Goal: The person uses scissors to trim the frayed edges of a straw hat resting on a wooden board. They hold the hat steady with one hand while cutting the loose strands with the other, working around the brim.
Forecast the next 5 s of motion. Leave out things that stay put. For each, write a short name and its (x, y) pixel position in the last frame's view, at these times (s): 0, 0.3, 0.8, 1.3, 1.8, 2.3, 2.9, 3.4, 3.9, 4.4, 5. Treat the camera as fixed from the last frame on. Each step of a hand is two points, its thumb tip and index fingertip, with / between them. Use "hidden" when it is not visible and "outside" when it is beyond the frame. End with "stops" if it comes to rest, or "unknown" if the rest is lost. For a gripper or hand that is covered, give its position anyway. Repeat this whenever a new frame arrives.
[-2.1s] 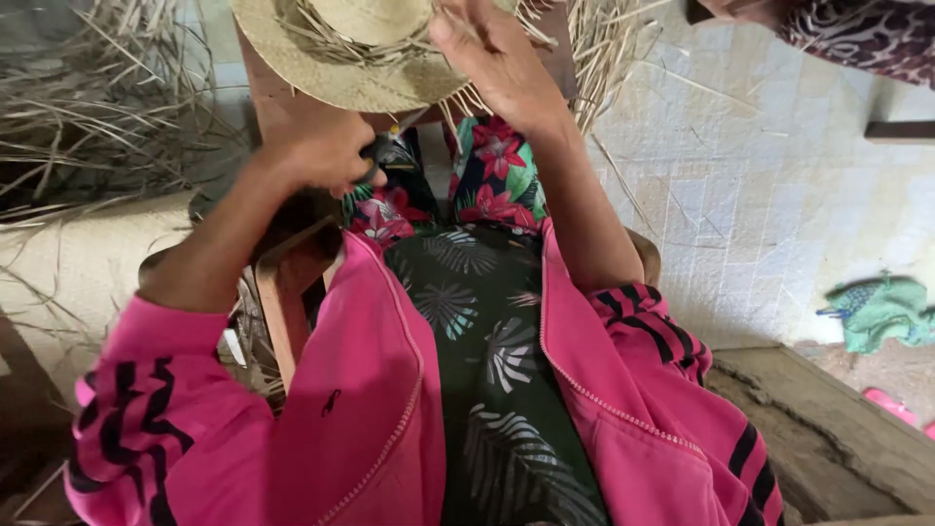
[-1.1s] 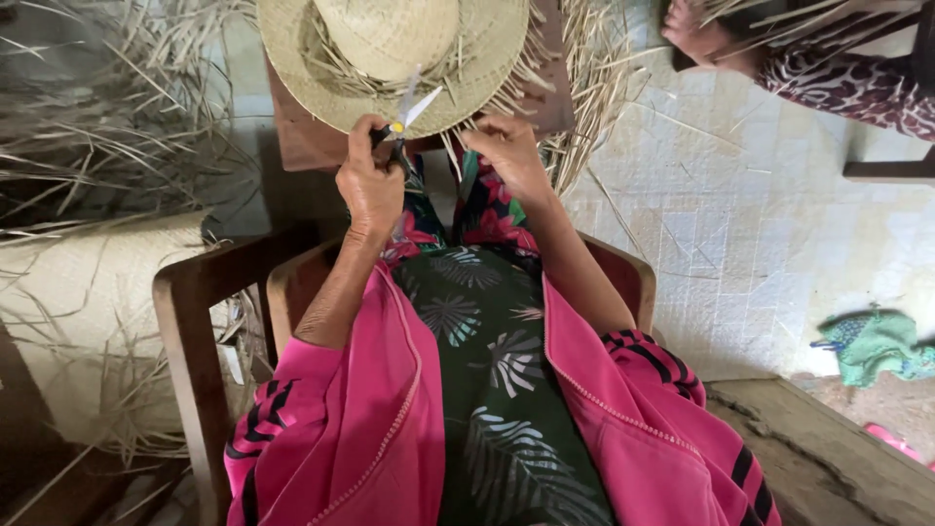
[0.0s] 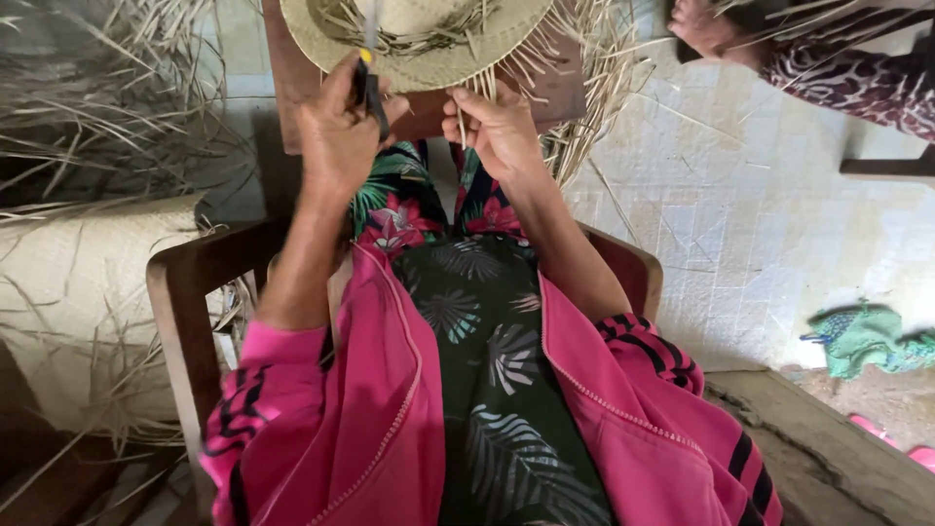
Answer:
black-handled scissors with yellow pivot: (365, 60) (401, 137) (398, 142) (394, 130) (389, 121) (404, 118) (399, 127) (402, 124) (391, 132) (400, 128) (403, 122)
woven straw hat: (413, 18) (417, 37) (416, 45) (419, 45) (415, 45) (417, 47) (418, 49) (415, 49) stops
left hand: (401, 105)/(368, 53) (406, 208)/(356, 185) (395, 200)/(344, 195) (385, 186)/(337, 170) (368, 171)/(330, 163) (393, 164)/(360, 166) (389, 178)/(333, 176) (388, 171)/(345, 171) (370, 184)/(334, 179) (386, 178)/(341, 172) (367, 154)/(350, 165)
right hand: (454, 93)/(449, 94) (453, 105)/(454, 112) (452, 114)/(461, 115) (452, 116)/(481, 127) (450, 117)/(482, 124) (453, 116)/(461, 124) (449, 118)/(460, 128) (447, 123)/(467, 128) (449, 124)/(470, 128) (444, 124)/(460, 126) (444, 127)/(459, 101)

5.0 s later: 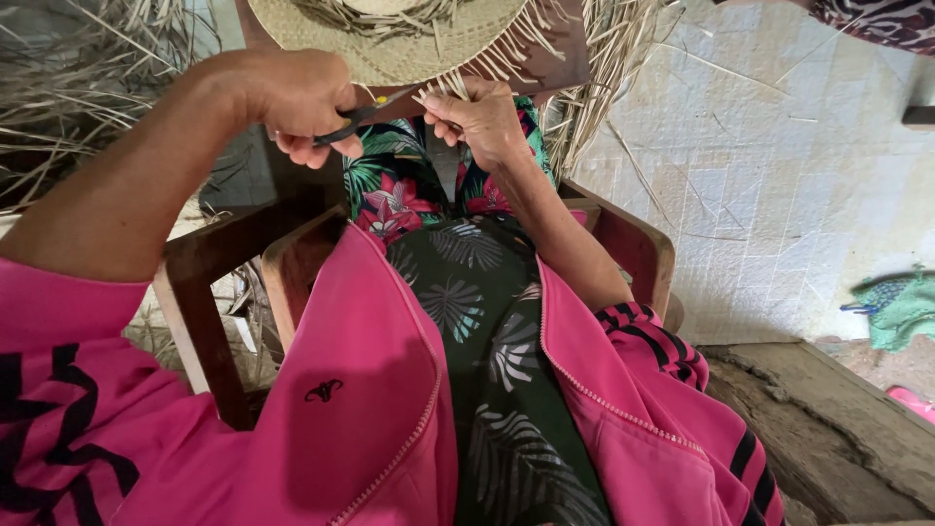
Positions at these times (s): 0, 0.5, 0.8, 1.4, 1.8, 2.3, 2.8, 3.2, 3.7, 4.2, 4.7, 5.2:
black-handled scissors with yellow pivot: (378, 102) (380, 109) (386, 102) (388, 101) (391, 103) (365, 56) (361, 60) (348, 33) (348, 27) (364, 136) (356, 108) (364, 95)
woven straw hat: (386, 18) (388, 15) (389, 16) (383, 13) (383, 13) (387, 16) (384, 13) (371, 0) (375, 5) stops
left hand: (343, 140)/(325, 153) (365, 165)/(327, 160) (377, 157)/(332, 159) (360, 141)/(352, 156) (354, 139)/(358, 156) (384, 118)/(366, 105) (389, 94)/(362, 66) (360, 60)/(343, 32) (377, 76)/(349, 36) (364, 200)/(321, 204) (351, 165)/(305, 164) (357, 143)/(319, 153)
right hand: (432, 103)/(451, 70) (429, 99)/(431, 106) (427, 99)/(427, 106) (439, 134)/(433, 135) (484, 36)/(471, 48) (488, 94)/(480, 90) (452, 81)/(467, 108) (440, 68)/(447, 68) (424, 75)/(427, 78) (425, 77)/(434, 83) (421, 82)/(438, 88) (419, 87)/(419, 88)

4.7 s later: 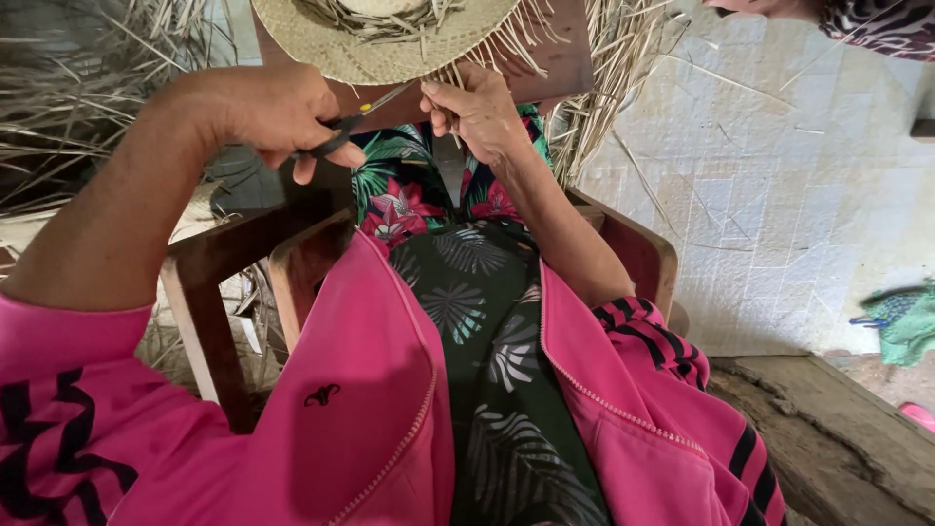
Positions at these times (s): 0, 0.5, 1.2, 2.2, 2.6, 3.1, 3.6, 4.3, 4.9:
black-handled scissors with yellow pivot: (362, 111) (371, 99) (359, 110) (356, 116) (364, 114) (368, 110) (367, 114) (372, 109) (375, 93)
left hand: (357, 167)/(312, 165) (363, 145)/(326, 154) (348, 162)/(310, 168) (311, 148)/(323, 171) (347, 164)/(327, 168) (334, 146)/(332, 166) (331, 153)/(337, 169) (359, 161)/(324, 167) (364, 143)/(337, 153)
right hand: (427, 88)/(444, 94) (425, 92)/(425, 94) (419, 91)/(424, 99) (422, 101)/(428, 104) (416, 100)/(427, 108) (417, 105)/(421, 107) (419, 104)/(440, 78) (416, 102)/(418, 110) (438, 79)/(425, 93)

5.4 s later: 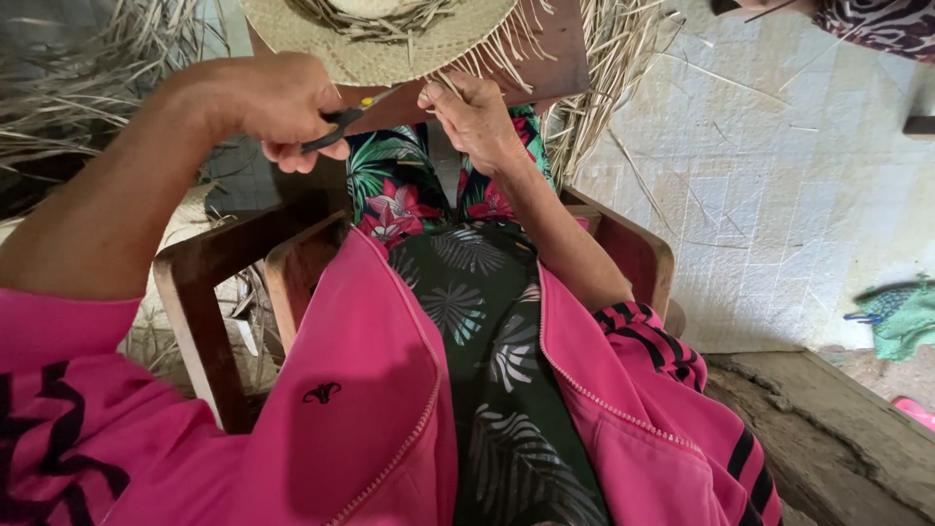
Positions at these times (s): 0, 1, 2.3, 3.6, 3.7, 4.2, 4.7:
black-handled scissors with yellow pivot: (365, 104) (363, 116) (367, 96) (372, 106) (374, 104) (374, 106) (387, 103)
left hand: (316, 134)/(328, 156) (353, 166)/(319, 172) (327, 129)/(335, 145) (362, 158)/(329, 161) (350, 149)/(334, 161) (366, 155)/(341, 159) (363, 138)/(366, 150)
right hand: (432, 87)/(419, 107) (429, 90)/(421, 107) (439, 92)/(430, 107) (433, 81)/(427, 94) (434, 84)/(426, 93) (438, 85)/(429, 90) (430, 93)/(425, 102)

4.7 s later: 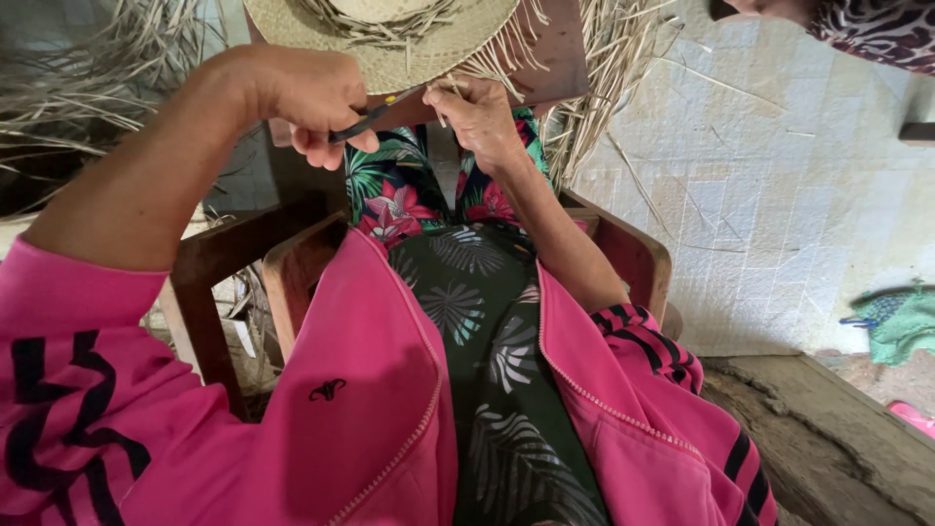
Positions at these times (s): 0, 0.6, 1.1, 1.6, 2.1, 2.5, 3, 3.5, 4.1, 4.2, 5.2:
black-handled scissors with yellow pivot: (387, 102) (404, 128) (362, 81) (371, 73) (400, 19) (409, 26) (361, 120) (362, 110) (368, 109) (372, 106) (382, 98)
woven straw hat: (380, 22) (380, 25) (382, 3) (408, 18) outside (408, 1) (405, 7) (407, 10) stops
left hand: (363, 137)/(366, 149) (396, 174)/(372, 178) (393, 106)/(364, 86) (388, 101)/(359, 73) (400, 68)/(379, 37) (404, 69)/(389, 41) (353, 184)/(306, 188) (358, 160)/(310, 164) (359, 155)/(330, 156) (362, 149)/(328, 154) (364, 138)/(340, 144)
right hand: (431, 93)/(425, 102) (437, 35)/(446, 76) (494, 77)/(485, 90) (468, 96)/(467, 100) (455, 68)/(457, 92) (442, 81)/(447, 76) (435, 86)/(430, 91) (437, 89)/(429, 89) (432, 91)/(432, 100) (432, 91)/(434, 102) (442, 96)/(482, 71)

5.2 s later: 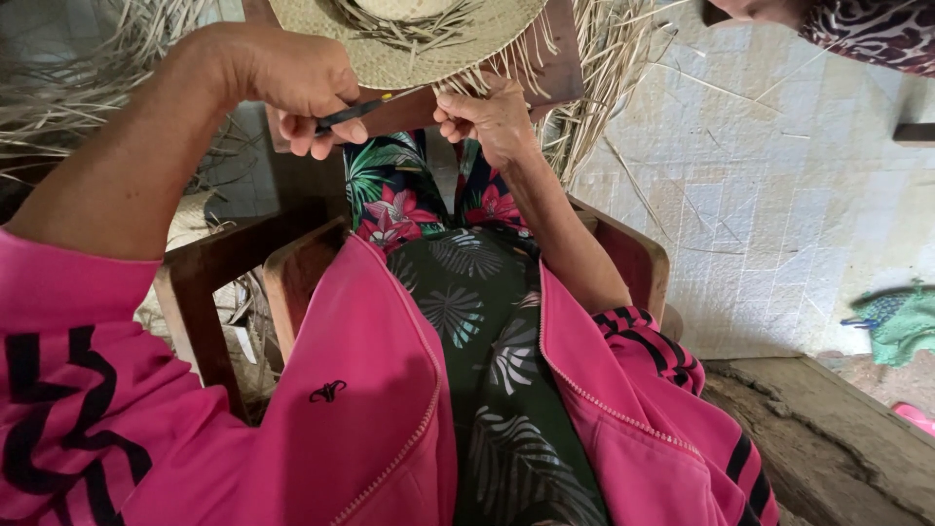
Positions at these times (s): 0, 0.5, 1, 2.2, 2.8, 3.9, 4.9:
black-handled scissors with yellow pivot: (383, 99) (366, 117) (386, 105) (379, 105) (378, 106) (398, 100) (376, 133)
left hand: (366, 139)/(342, 146) (345, 160)/(314, 168) (374, 146)/(335, 152) (359, 143)/(339, 155) (348, 141)/(340, 147) (380, 140)/(346, 143) (329, 161)/(322, 178)
right hand: (442, 98)/(481, 75) (438, 101)/(484, 79) (437, 105)/(484, 76) (441, 96)/(438, 104) (437, 97)/(436, 108) (434, 104)/(441, 111) (466, 80)/(466, 82)

